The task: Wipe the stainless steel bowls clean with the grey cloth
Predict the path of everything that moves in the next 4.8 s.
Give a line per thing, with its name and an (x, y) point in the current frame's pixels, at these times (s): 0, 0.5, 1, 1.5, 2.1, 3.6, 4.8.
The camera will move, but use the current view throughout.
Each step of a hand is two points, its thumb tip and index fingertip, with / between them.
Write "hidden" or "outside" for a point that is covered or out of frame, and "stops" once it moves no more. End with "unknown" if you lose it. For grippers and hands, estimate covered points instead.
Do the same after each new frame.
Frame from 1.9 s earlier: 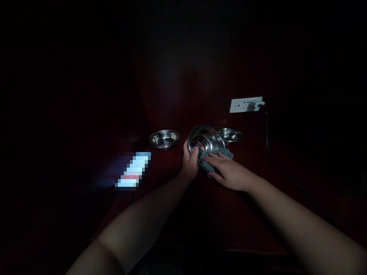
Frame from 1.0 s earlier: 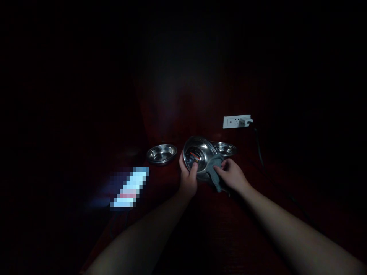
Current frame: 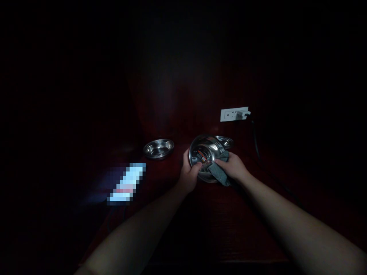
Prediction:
grey cloth: (220, 169) (223, 169) (227, 173) (225, 169) (225, 170) (225, 169) (223, 164)
right hand: (215, 160)/(217, 156) (224, 154)/(219, 156) (221, 155)/(221, 155) (220, 155)/(223, 152) (219, 159)/(218, 159) (218, 160)/(219, 157) (222, 154)/(222, 152)

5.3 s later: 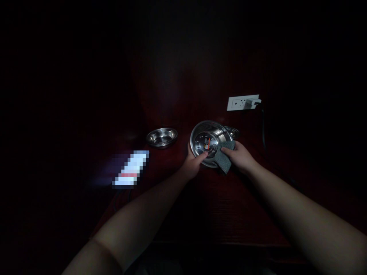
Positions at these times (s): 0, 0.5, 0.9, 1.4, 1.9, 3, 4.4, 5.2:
left hand: (208, 153)/(197, 138) (206, 155)/(195, 136) (206, 156)/(196, 137) (205, 155)/(199, 136) (206, 154)/(199, 138) (207, 158)/(198, 138) (199, 149)/(198, 143) (208, 154)/(202, 142)

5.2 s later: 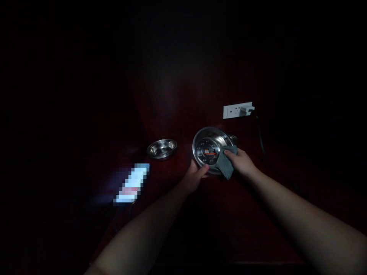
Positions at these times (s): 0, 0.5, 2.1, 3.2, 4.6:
stainless steel bowl with sticker: (212, 150) (207, 155) (207, 165) (210, 173) (209, 162)
grey cloth: (226, 162) (222, 168) (226, 173) (229, 177) hidden
left hand: (208, 164)/(202, 152) (205, 161)/(202, 153) (192, 154)/(206, 168) (192, 157)/(206, 167) (202, 166)/(200, 157)
right hand: (225, 151)/(223, 151) (220, 155)/(218, 155) (219, 163)/(220, 166) (219, 164)/(217, 166) unknown

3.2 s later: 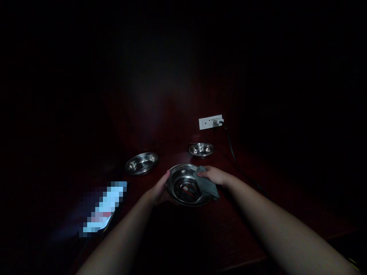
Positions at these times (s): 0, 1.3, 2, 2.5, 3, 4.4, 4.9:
stainless steel bowl with sticker: (189, 185) (187, 174) (192, 178) (193, 178) (194, 179) (191, 180) (191, 168)
grey cloth: (206, 186) hidden (208, 176) (209, 176) (210, 180) (208, 183) (205, 176)
left hand: (170, 171)/(185, 179) (180, 179)/(179, 169) (179, 178)/(184, 174) (179, 178)/(184, 177) (179, 172)/(186, 172) (179, 181)/(183, 170) (180, 178)/(175, 160)

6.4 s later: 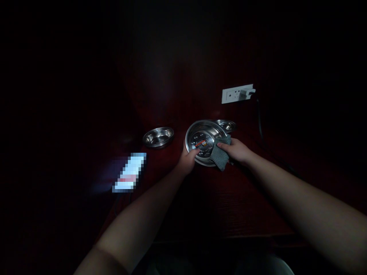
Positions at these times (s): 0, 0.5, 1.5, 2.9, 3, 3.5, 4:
stainless steel bowl with sticker: (206, 143) (206, 143) (210, 152) (209, 148) (210, 149) (209, 151) (210, 153)
left hand: (199, 149)/(196, 140) (199, 149)/(195, 137) (203, 152)/(201, 138) (202, 150)/(200, 138) (202, 150)/(201, 139) (200, 150)/(202, 145) (200, 151)/(203, 146)

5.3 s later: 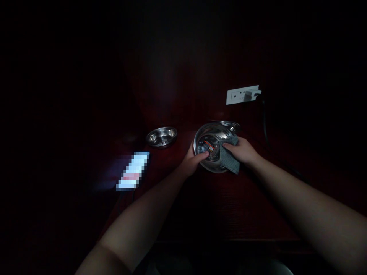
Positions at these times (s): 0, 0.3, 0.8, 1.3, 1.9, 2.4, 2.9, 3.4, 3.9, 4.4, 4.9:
left hand: (210, 154)/(206, 139) (210, 154)/(207, 141) (210, 154)/(205, 137) (209, 153)/(205, 138) (204, 148)/(206, 142) (202, 147)/(205, 141) (202, 148)/(201, 137) (207, 149)/(203, 138) (205, 147)/(204, 138) (202, 146)/(205, 141) (200, 146)/(204, 140)

